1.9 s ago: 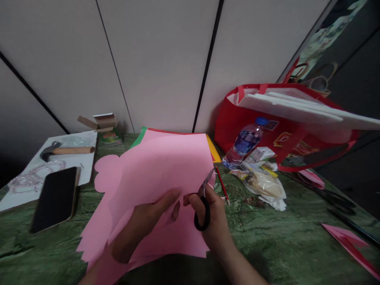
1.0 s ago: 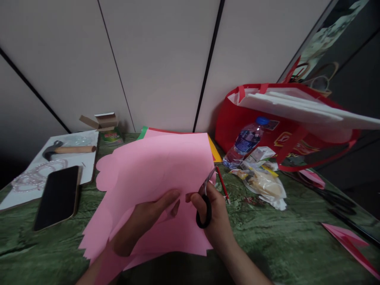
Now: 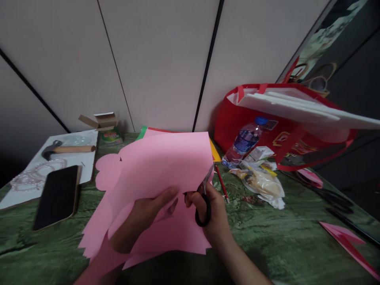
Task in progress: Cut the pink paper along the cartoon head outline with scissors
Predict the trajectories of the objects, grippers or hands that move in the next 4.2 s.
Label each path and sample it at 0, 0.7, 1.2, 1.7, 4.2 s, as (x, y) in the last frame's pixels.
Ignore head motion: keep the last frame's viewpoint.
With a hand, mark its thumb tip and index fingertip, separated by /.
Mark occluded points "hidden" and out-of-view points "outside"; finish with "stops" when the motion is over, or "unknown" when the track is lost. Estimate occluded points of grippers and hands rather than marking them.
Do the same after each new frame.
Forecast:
black-handled scissors: (203, 193) (202, 192) (201, 191) (201, 191) (186, 200)
left hand: (177, 187)/(169, 210) (174, 186)/(165, 208) (172, 183)/(165, 201) (170, 182)/(164, 191) (171, 184)/(166, 205)
right hand: (190, 193)/(191, 198) (188, 192)/(192, 198) (188, 194)/(191, 197) (187, 194)/(190, 199) (171, 203)/(173, 201)

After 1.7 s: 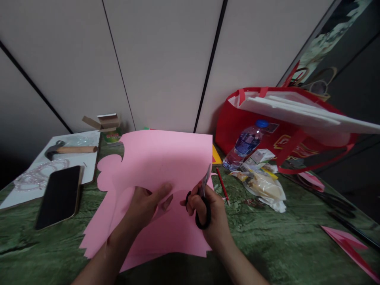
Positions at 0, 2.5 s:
black-handled scissors: (202, 193) (188, 202)
left hand: (172, 183)/(166, 192) (173, 185)/(168, 206)
right hand: (188, 196)/(192, 201) (173, 204)/(175, 202)

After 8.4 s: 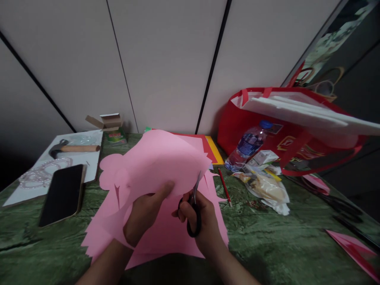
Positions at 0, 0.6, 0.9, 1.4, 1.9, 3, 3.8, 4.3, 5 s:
left hand: (171, 180)/(168, 197) (169, 178)/(166, 188) (168, 174)/(167, 178) (176, 186)/(173, 195) (177, 188)/(174, 197) (177, 190)/(173, 193) (176, 190)/(172, 196) (173, 188)/(168, 195) (170, 185)/(165, 189)
right hand: (180, 203)/(186, 205) (179, 202)/(184, 208) (174, 205)/(181, 210) (175, 206)/(177, 203) (174, 206)/(177, 202) (173, 208)/(180, 202) (174, 205)/(181, 207) stops

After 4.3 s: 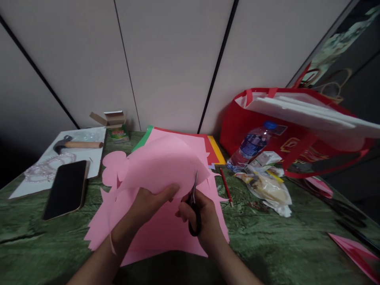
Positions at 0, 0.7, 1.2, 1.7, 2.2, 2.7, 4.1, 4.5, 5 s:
left hand: (175, 185)/(170, 192) (172, 182)/(168, 186) (167, 173)/(164, 178) (184, 188)/(181, 210) (179, 186)/(178, 186) (179, 186)/(179, 183) (178, 186)/(175, 195) (179, 186)/(177, 194) (176, 182)/(174, 182)
right hand: (177, 203)/(184, 205) (177, 203)/(184, 206) (173, 205)/(181, 210) (172, 203)/(177, 211) (171, 210)/(181, 208) (169, 213)/(181, 207) (172, 210)/(178, 207) stops

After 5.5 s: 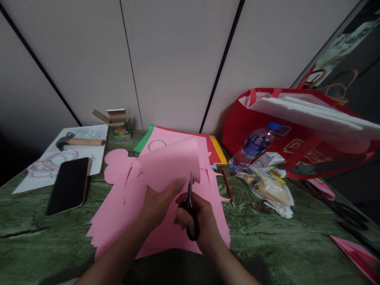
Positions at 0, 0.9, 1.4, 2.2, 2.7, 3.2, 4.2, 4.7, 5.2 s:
pink paper sheet with cartoon outline: (170, 166) (175, 166) (175, 166) (175, 166) (175, 166) (176, 166) (178, 167) (181, 169) (182, 168)
left hand: (182, 180)/(183, 179) (186, 186)/(186, 181) (186, 185)/(187, 178) (185, 186)/(182, 188) (184, 185)/(184, 180) (184, 186)/(182, 185) (185, 184)/(183, 190) (188, 187)/(186, 186) (189, 187)/(187, 188)
right hand: (172, 209)/(177, 204) (176, 208)/(184, 199) (176, 208)/(184, 201) (177, 205)/(183, 202) (177, 206)/(182, 203) (178, 206)/(182, 201) (174, 208)/(180, 201) (173, 212)/(187, 200) (174, 208)/(187, 200)

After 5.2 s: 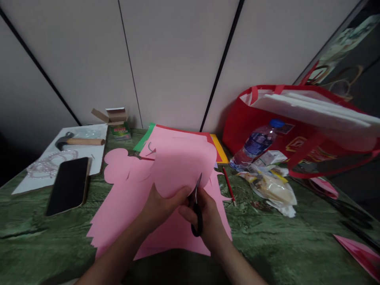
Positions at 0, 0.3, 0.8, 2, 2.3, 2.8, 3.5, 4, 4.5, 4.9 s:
left hand: (189, 187)/(188, 187) (189, 187)/(188, 181) (189, 187)/(188, 182) (186, 186)/(186, 192) (183, 185)/(183, 186) (182, 179)/(182, 188) (190, 186)/(190, 193) stops

